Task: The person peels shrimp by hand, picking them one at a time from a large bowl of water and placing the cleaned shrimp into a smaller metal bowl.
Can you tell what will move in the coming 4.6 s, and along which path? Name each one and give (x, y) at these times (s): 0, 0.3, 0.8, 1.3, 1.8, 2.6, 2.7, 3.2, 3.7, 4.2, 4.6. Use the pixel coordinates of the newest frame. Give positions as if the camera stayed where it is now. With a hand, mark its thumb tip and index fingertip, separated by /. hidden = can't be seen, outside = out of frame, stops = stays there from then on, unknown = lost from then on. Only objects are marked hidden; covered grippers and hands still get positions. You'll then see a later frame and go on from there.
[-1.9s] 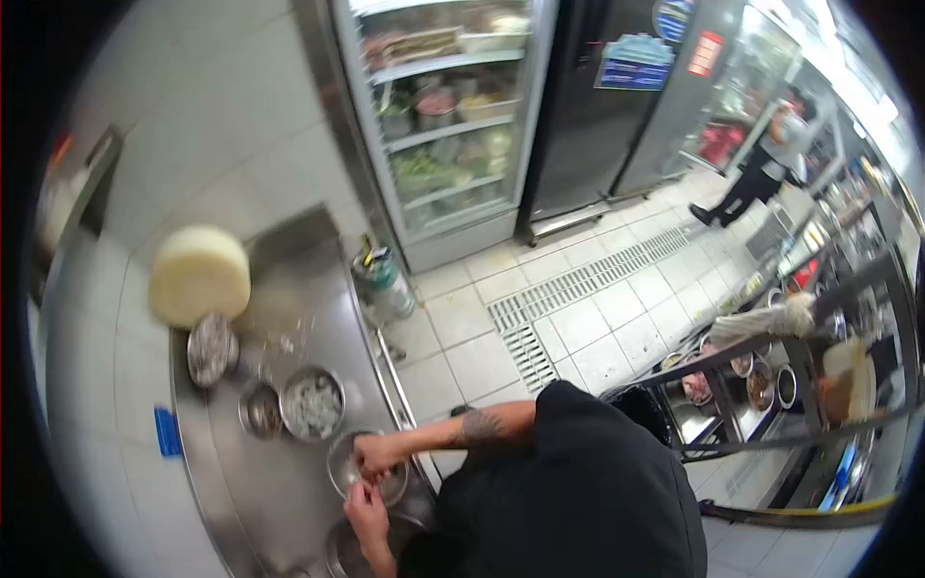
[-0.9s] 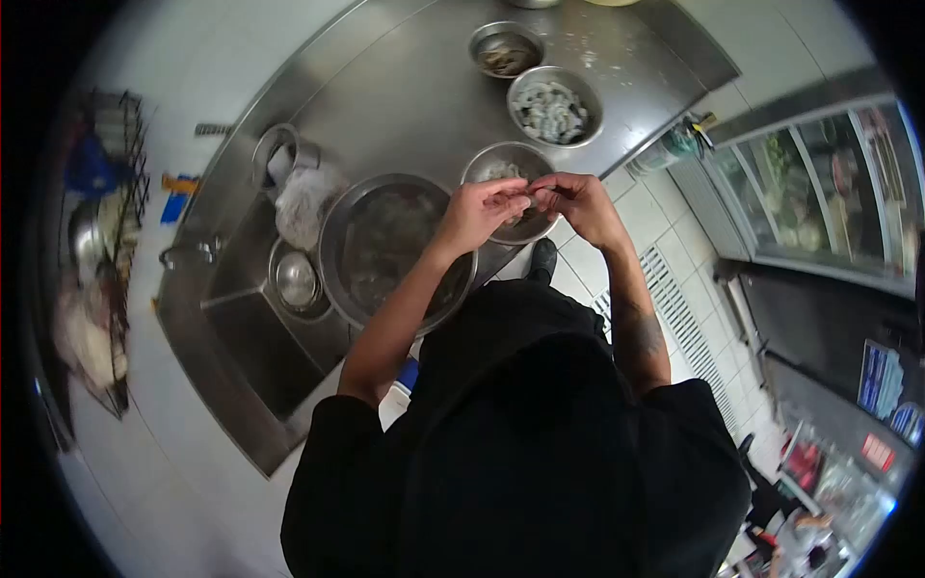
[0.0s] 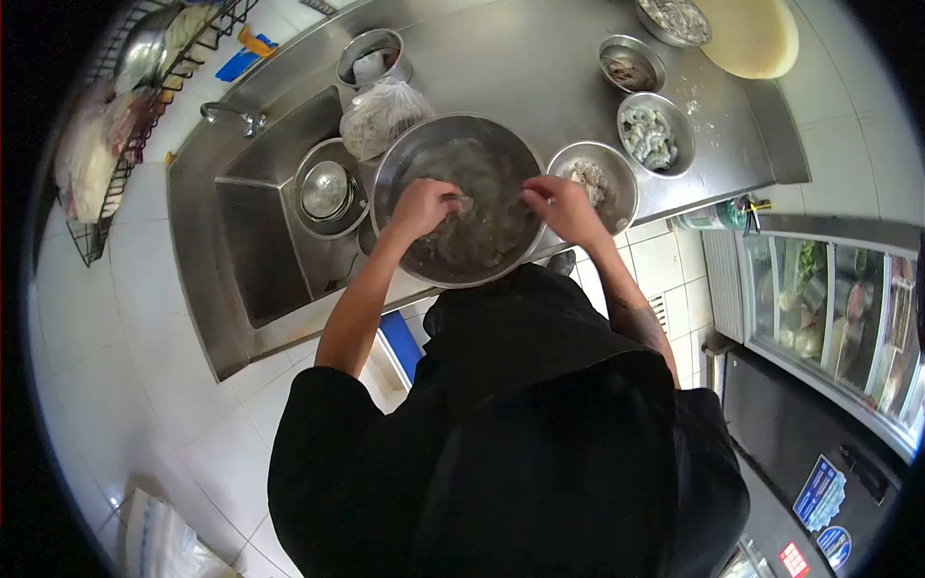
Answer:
raw grey shrimp: (461, 204) (478, 162) (548, 151) (591, 163) (586, 159) (591, 188) (593, 188) (604, 202) (591, 183) (609, 192) (599, 198)
left hand: (457, 204)/(459, 190) (468, 169)/(469, 156) (544, 155)/(540, 139) (593, 157)/(585, 149) (591, 162)/(592, 155) (579, 179)/(578, 173) (581, 177)/(579, 172) (592, 194)/(585, 185) (584, 188)/(578, 182) (595, 207)/(605, 194) (589, 209)/(584, 196)
right hand: (528, 192)/(529, 179) (487, 178)/(487, 158) (550, 163)/(555, 161) (614, 182)/(607, 188) (604, 187)/(602, 180) (605, 205)/(605, 200) (608, 204)/(608, 199) (623, 208)/(628, 206) (614, 185)/(609, 190) (609, 191)/(604, 198) (605, 194)/(598, 196)

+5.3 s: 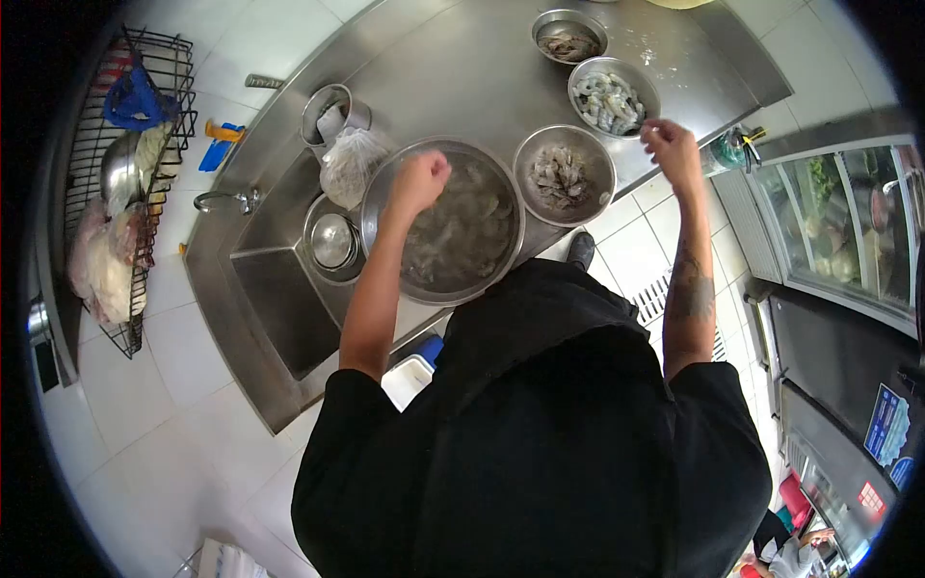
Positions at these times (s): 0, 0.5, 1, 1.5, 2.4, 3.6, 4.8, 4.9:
raw grey shrimp: hidden (437, 210) (513, 177) (546, 166) (557, 159) (544, 160) (557, 161) (560, 159)
left hand: (456, 173)/(452, 156) (441, 216)/(436, 202) (502, 185)/(508, 164) (530, 198)/(549, 171) (548, 158)/(549, 149) (523, 165)/(525, 162) (545, 178)/(540, 171) (551, 176)/(548, 166)
right hand: (642, 128)/(642, 122) (519, 196)/(520, 188) (511, 153)/(499, 182) (556, 153)/(544, 162) (560, 161)/(568, 166) (569, 167)/(568, 170) (565, 156)/(565, 168) (568, 156)/(568, 168)

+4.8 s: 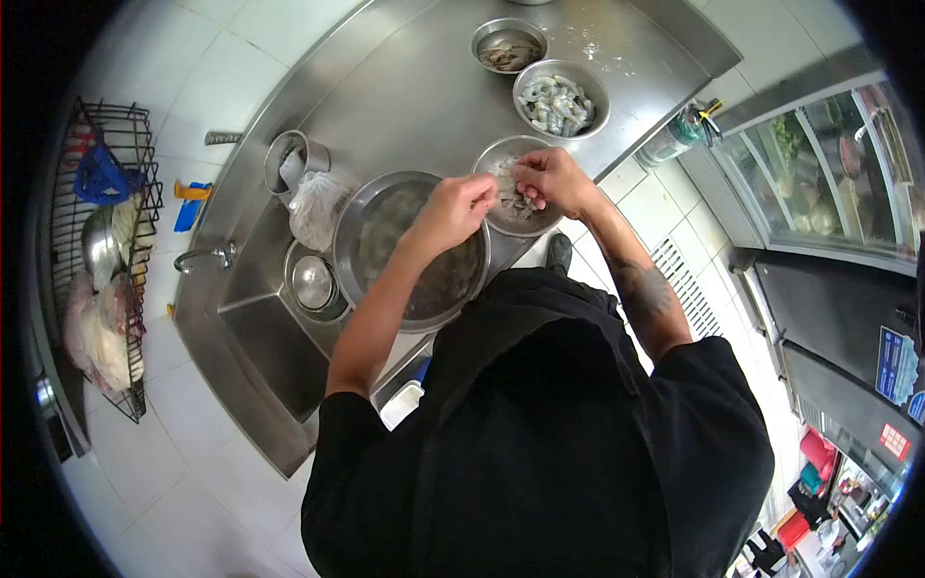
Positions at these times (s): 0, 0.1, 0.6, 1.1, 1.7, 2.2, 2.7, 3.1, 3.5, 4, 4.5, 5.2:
raw grey shrimp: hidden hidden hidden hidden hidden (422, 196) (474, 157) (518, 170) (492, 161) (495, 186) (501, 177) (510, 198)
left hand: (496, 196)/(491, 190) (501, 193)/(497, 184) (506, 207)/(493, 201) (486, 202)/(488, 165) (441, 228)/(427, 224) (422, 205)/(418, 201) (473, 156)/(473, 144) (507, 164)/(501, 162) (497, 168)/(491, 148) (480, 187)/(475, 185) (497, 184)/(490, 181) (512, 209)/(509, 191)
right hand: (514, 170)/(516, 181) (517, 169)/(519, 181) (511, 181)/(517, 192) (571, 120)/(570, 121) (498, 179)/(500, 175) (429, 206)/(428, 210) (481, 163)/(486, 168) (525, 172)/(525, 181) (512, 177)/(510, 169) (517, 180)/(519, 179) (505, 173)/(509, 188) (510, 192)/(512, 193)

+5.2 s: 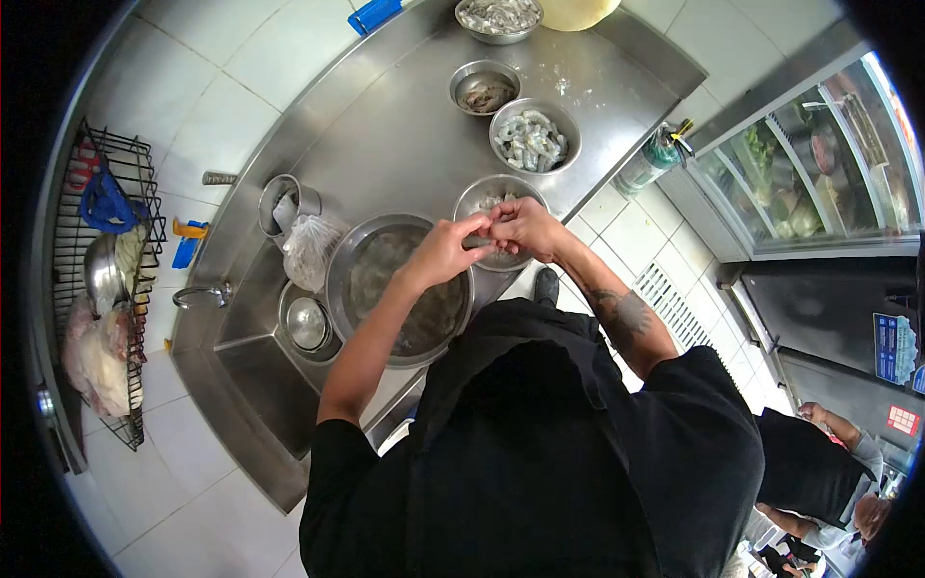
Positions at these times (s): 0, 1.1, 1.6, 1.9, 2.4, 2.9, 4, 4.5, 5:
raw grey shrimp: (487, 234) (493, 216) (499, 209) (505, 210) (521, 223) hidden hidden hidden hidden
raw grey shrimp: hidden hidden hidden hidden hidden hidden (380, 260) (466, 196) (479, 208)
left hand: (490, 244)/(486, 228) (490, 233)/(488, 224) (487, 230)/(491, 219) (494, 230)/(495, 219) (484, 235)/(478, 230) (378, 252)/(375, 246) (381, 262)/(379, 254) (464, 197)/(461, 189) (471, 213)/(475, 207)
right hand: (487, 228)/(489, 229) (503, 221)/(490, 208) (501, 221)/(501, 213) (503, 219)/(500, 215) (533, 217)/(525, 214) (556, 139)/(556, 128) (389, 269)/(393, 264) (494, 220)/(504, 210) (486, 221)/(490, 219)

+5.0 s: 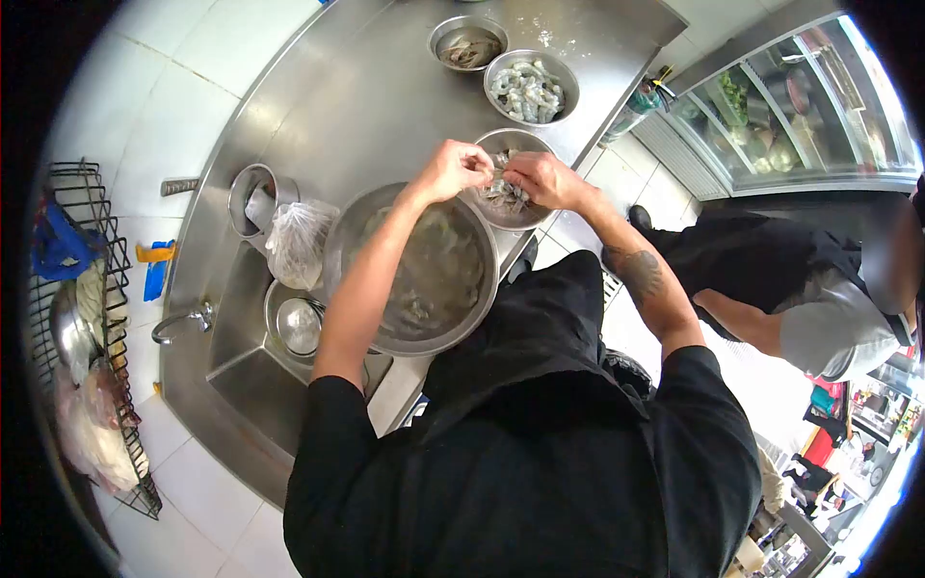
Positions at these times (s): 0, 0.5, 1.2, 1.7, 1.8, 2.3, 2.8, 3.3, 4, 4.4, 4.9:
raw grey shrimp: (499, 163) (474, 167) (521, 170) (514, 171) (513, 171) (531, 164) (532, 175) hidden hidden hidden hidden
raw grey shrimp: hidden hidden hidden hidden hidden hidden hidden hidden (409, 218) (410, 236) (480, 152)
left hand: (490, 170)/(493, 163) (462, 165)/(462, 161) (515, 186)/(515, 166) (506, 185)/(500, 180) (500, 183)/(496, 180) (496, 165)/(487, 165) (500, 180)/(497, 158) (400, 221)/(390, 212) (410, 235)/(427, 232) (410, 227)/(408, 222) (476, 152)/(468, 143)
right hand: (509, 176)/(512, 173) (531, 159)/(532, 167) (518, 160)/(521, 166) (513, 168)/(517, 175) (513, 164)/(516, 170) (535, 163)/(536, 171) (547, 168)/(548, 169) (475, 207)/(473, 200) (431, 236)/(427, 225) (422, 226)/(411, 210) (490, 172)/(490, 163)

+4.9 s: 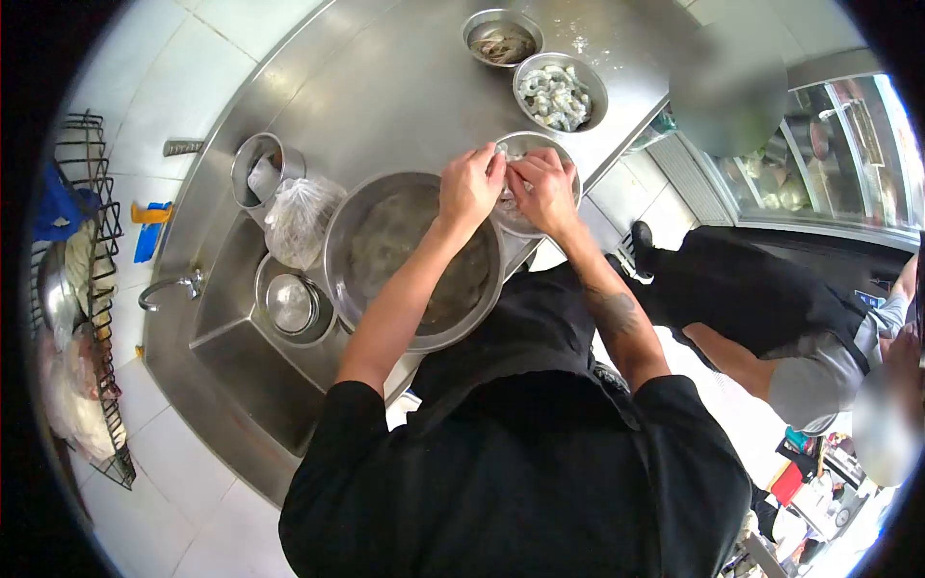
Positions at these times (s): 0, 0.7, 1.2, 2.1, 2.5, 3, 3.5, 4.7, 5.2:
raw grey shrimp: (503, 153) (515, 174) (513, 181) (519, 176) (540, 185) (539, 194) (549, 182) hidden hidden
left hand: (499, 153)/(492, 142) (503, 177)/(501, 174) (494, 179)/(483, 170) (511, 180)/(499, 176) (527, 201)/(531, 184) (530, 211)/(509, 202) (538, 205)/(534, 195) (439, 227)/(435, 209) (435, 242)/(429, 229)
right hand: (510, 176)/(512, 167) (538, 192)/(534, 186) (541, 188)/(543, 188) (537, 166)/(534, 182) (534, 179)/(535, 189) (540, 182)/(537, 186) (547, 173)/(546, 179) (515, 195)/(516, 189) (433, 228)/(437, 233)

